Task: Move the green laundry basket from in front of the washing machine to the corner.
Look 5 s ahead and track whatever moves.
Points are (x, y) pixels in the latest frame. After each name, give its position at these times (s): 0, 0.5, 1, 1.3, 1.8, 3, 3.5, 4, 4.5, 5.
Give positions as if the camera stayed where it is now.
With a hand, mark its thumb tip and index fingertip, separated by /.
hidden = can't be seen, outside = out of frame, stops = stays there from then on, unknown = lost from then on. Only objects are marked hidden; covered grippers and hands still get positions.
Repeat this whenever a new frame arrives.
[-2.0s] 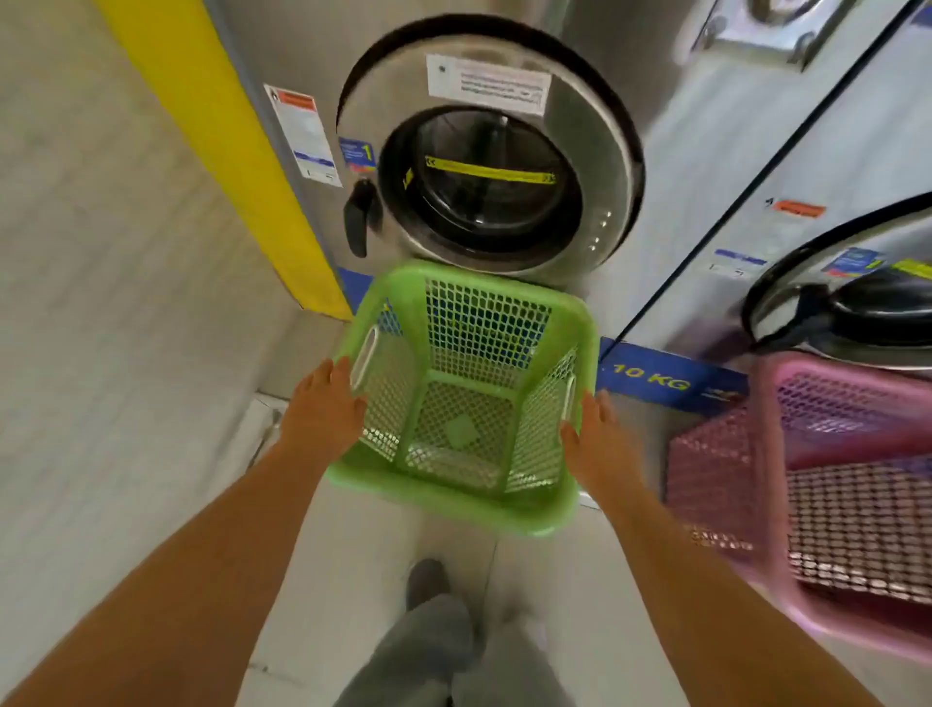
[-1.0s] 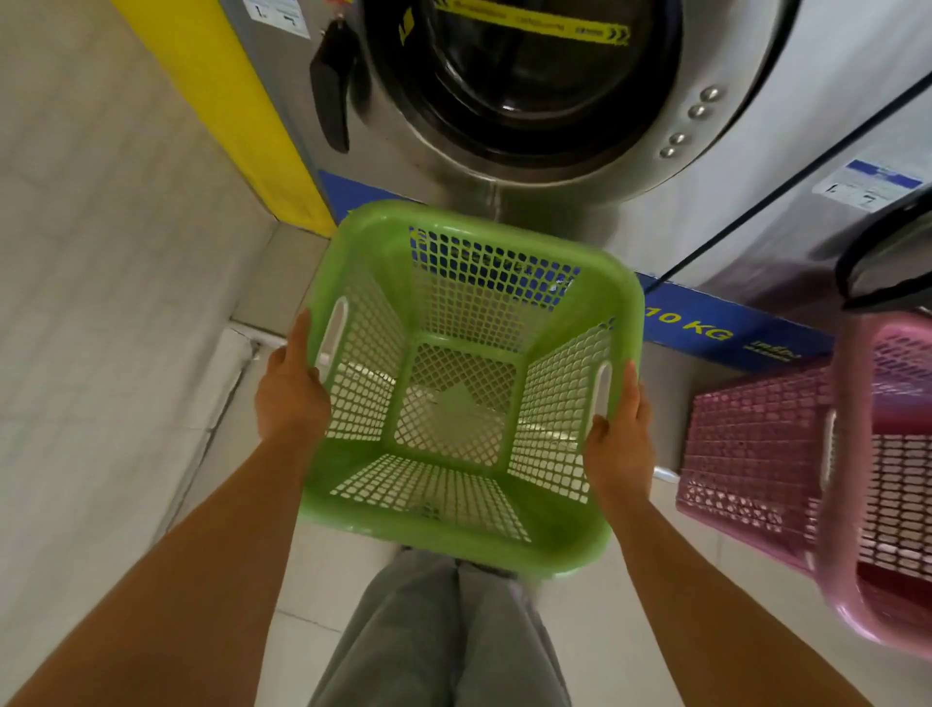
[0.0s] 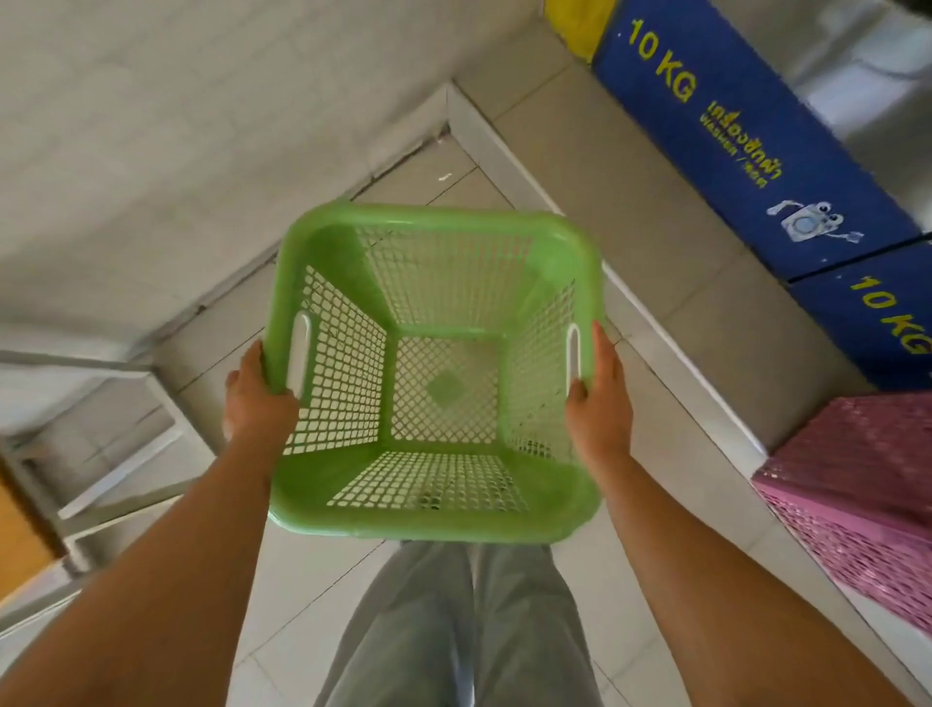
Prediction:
green laundry basket: (440, 375) (384, 411) (374, 403) stops
pink laundry basket: (859, 496) (859, 496) (859, 496) (859, 496) (859, 496) (902, 487) (905, 513) (775, 516) (657, 506) (657, 516)
left hand: (283, 401)/(264, 342) (249, 449)/(219, 408) (329, 456)/(305, 407) (454, 492)/(438, 437) (878, 655)/(853, 581) outside outside (817, 566)/(872, 496) (612, 555)/(622, 501) (606, 587)/(595, 520)
right hand: (585, 384)/(603, 320) (504, 429)/(516, 370) (524, 474)/(555, 431) (660, 567)/(695, 523) outside outside outside outside (896, 646)/outside (823, 638)/(879, 600)

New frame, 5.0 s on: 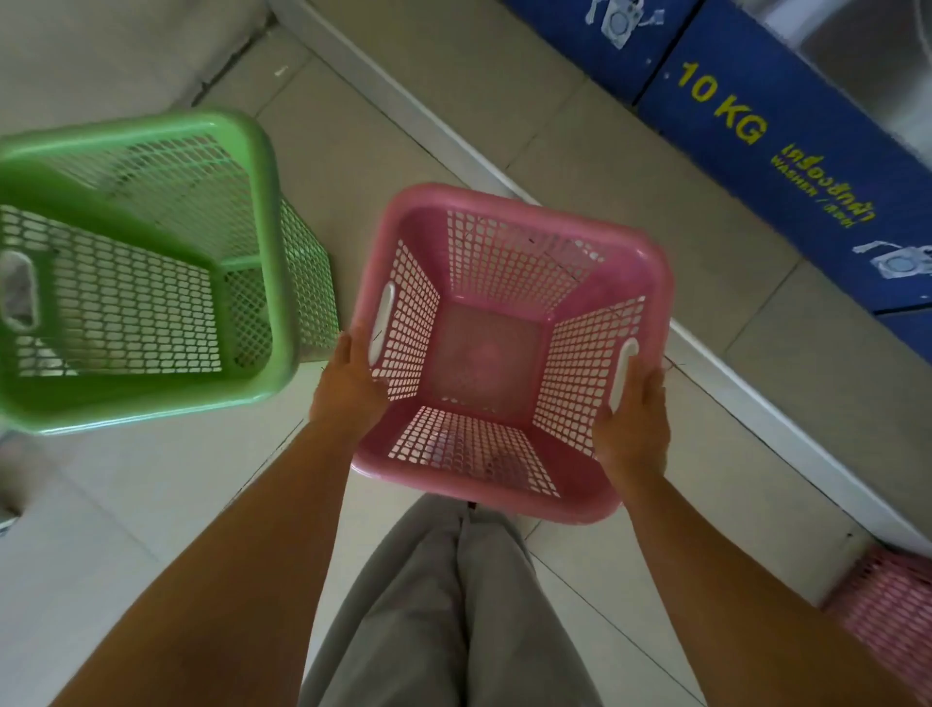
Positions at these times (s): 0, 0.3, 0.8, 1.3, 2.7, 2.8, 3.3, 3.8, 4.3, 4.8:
green laundry basket: (160, 277) (160, 277) (160, 277) (160, 277) outside outside outside outside outside outside
left hand: (375, 384)/(359, 323) (362, 400)/(346, 363) (89, 387)/(62, 357) outside outside outside outside outside outside outside
right hand: (601, 399)/(642, 346) (540, 406)/(572, 357) (307, 355)/(338, 307) (241, 285)/(258, 228) outside outside outside outside outside outside

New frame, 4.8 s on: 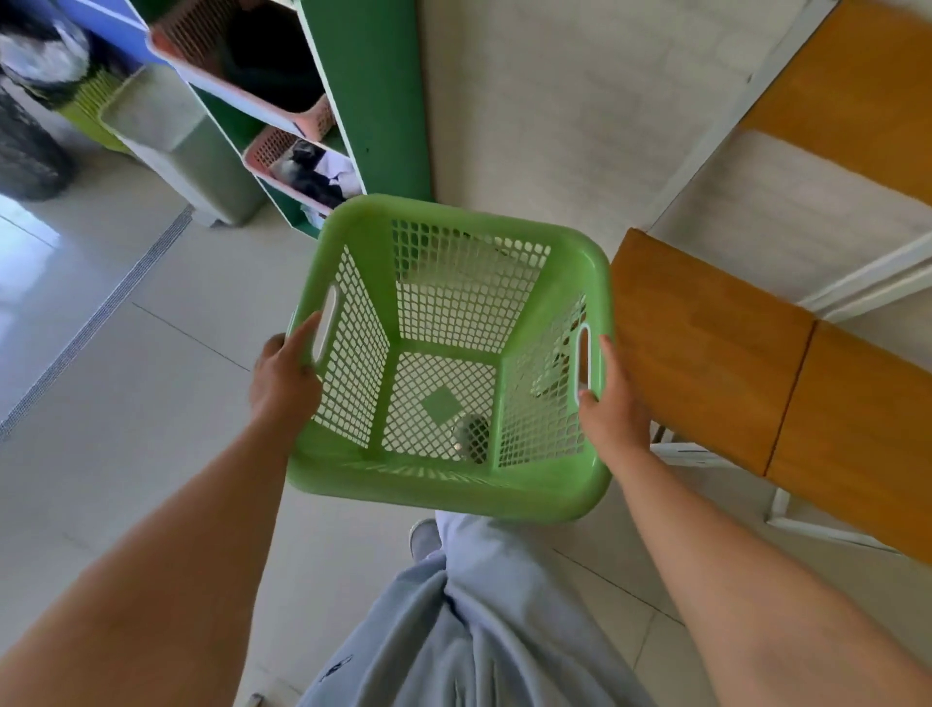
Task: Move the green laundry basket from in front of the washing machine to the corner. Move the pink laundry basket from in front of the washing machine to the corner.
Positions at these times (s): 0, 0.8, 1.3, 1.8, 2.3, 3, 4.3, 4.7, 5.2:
green laundry basket: (449, 364) (476, 265) (486, 258) (486, 264) (480, 256) stops
left hand: (299, 371)/(314, 309) (370, 229)/(395, 196) (393, 222)/(418, 194) (396, 241)/(418, 204) (432, 230)/(437, 201) (589, 367)/(610, 346) outside outside outside
right hand: (586, 388)/(607, 333) (565, 300)/(590, 266) (559, 299)/(583, 270) (545, 307)/(572, 279) (532, 313)/(562, 297) (658, 590)/(694, 596) outside outside outside

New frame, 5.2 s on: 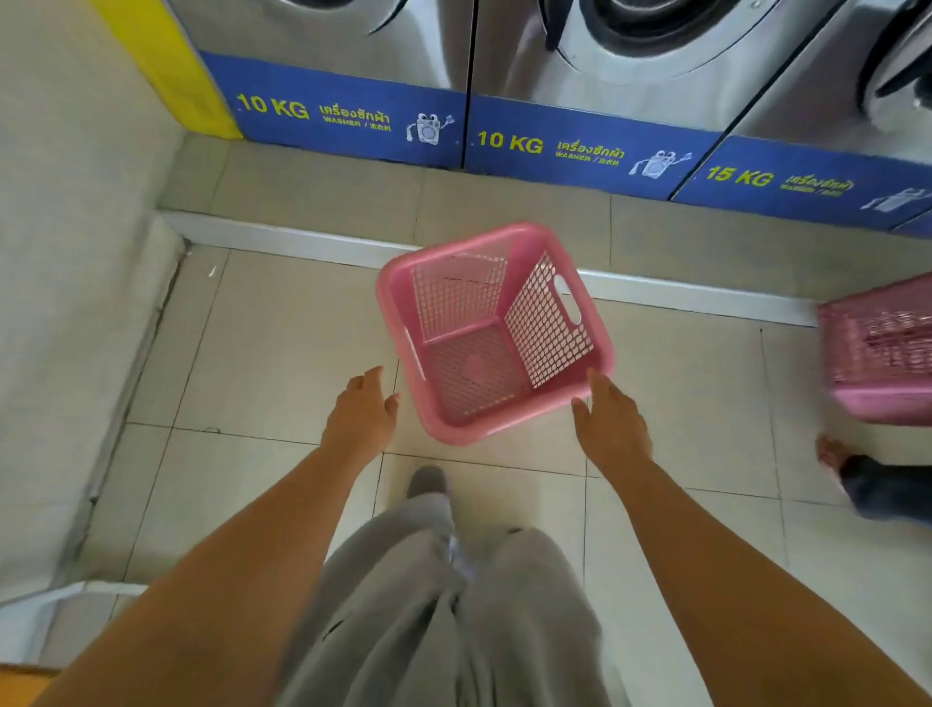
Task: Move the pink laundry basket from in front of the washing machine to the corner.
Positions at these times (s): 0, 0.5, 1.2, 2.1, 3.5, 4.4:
pink laundry basket: (492, 335) (492, 335) (487, 335) (434, 411) outside hidden
left hand: (395, 393)/(378, 367) (435, 350)/(402, 336) (428, 358)/(408, 326) (325, 520)/(282, 466) outside unknown
right hand: (579, 402)/(592, 374) (587, 316)/(593, 298) (571, 307)/(577, 271) (535, 327)/(523, 274) outside unknown

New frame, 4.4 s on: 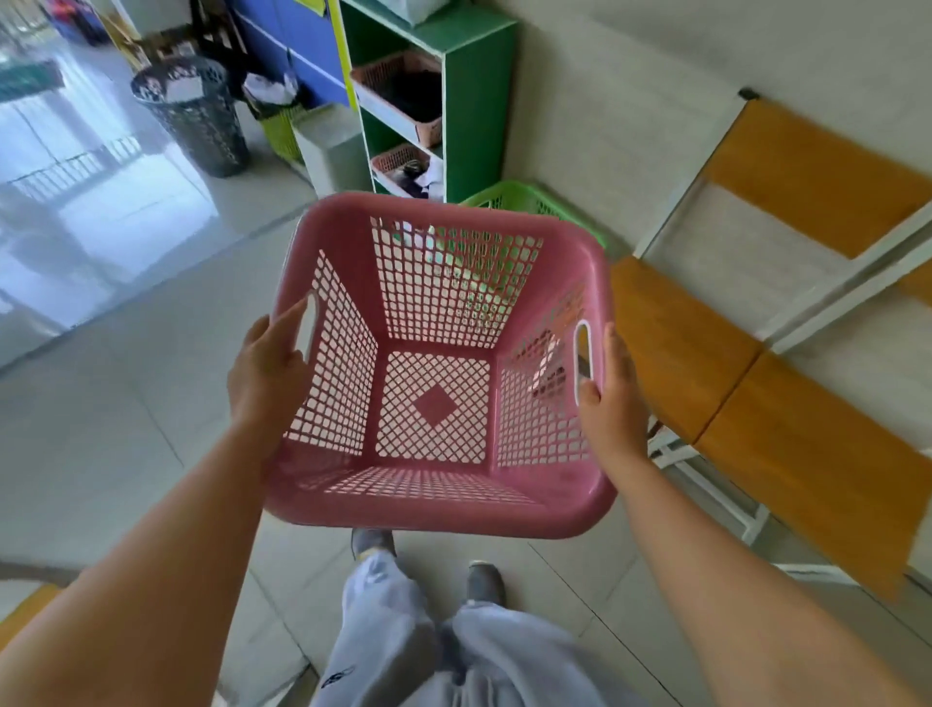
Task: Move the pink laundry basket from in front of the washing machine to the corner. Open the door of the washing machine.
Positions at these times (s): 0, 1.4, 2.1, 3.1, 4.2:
pink laundry basket: (441, 372) (543, 140) (527, 205) (542, 180) hidden
left hand: (294, 356)/(302, 296) (479, 125)/(502, 109) (467, 198)/(493, 189) (572, 217)/(586, 210) outside
right hand: (589, 374)/(617, 321) (597, 219)/(630, 201) (558, 278)/(587, 265) (626, 315)/(660, 325) outside

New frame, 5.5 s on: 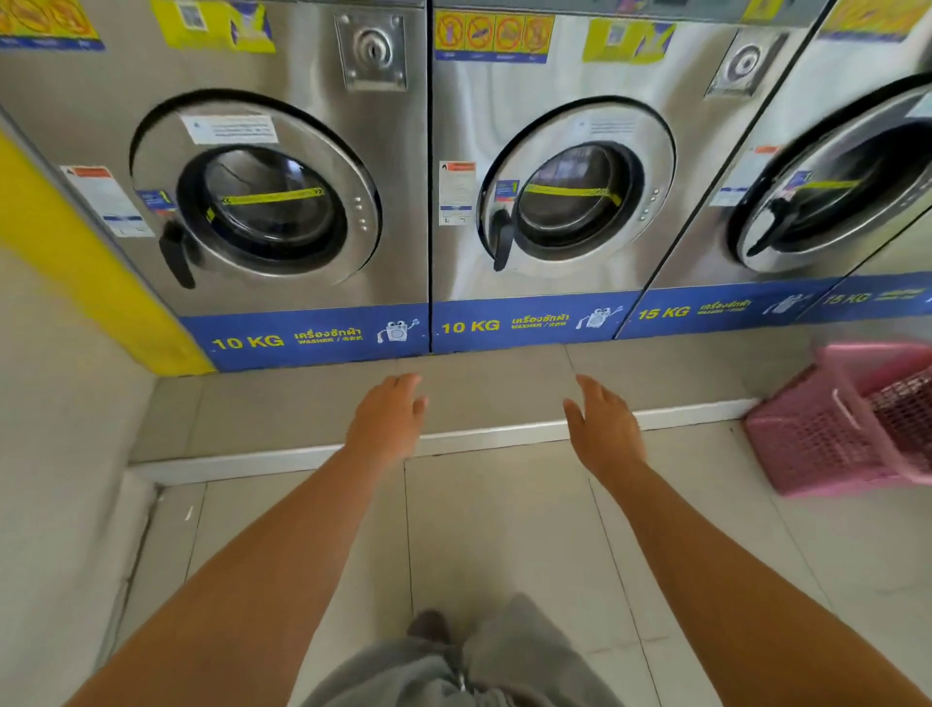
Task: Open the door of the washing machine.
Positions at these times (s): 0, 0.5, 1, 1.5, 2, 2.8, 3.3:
round steel washing machine door: (577, 189) (577, 189) (571, 194) (574, 205) (610, 223) (677, 264) (702, 259)
left hand: (421, 398)/(414, 376) (478, 226)/(466, 213) (541, 157)/(526, 130) (539, 177)/(534, 144) (581, 226)/(590, 182) (683, 228)/(700, 195) (718, 239)/(748, 200)
right hand: (571, 404)/(582, 384) (574, 207)/(584, 187) (587, 127)/(597, 101) (586, 136)/(606, 111) (595, 174)/(638, 138) (742, 218)/(760, 188) (779, 227)/(822, 194)

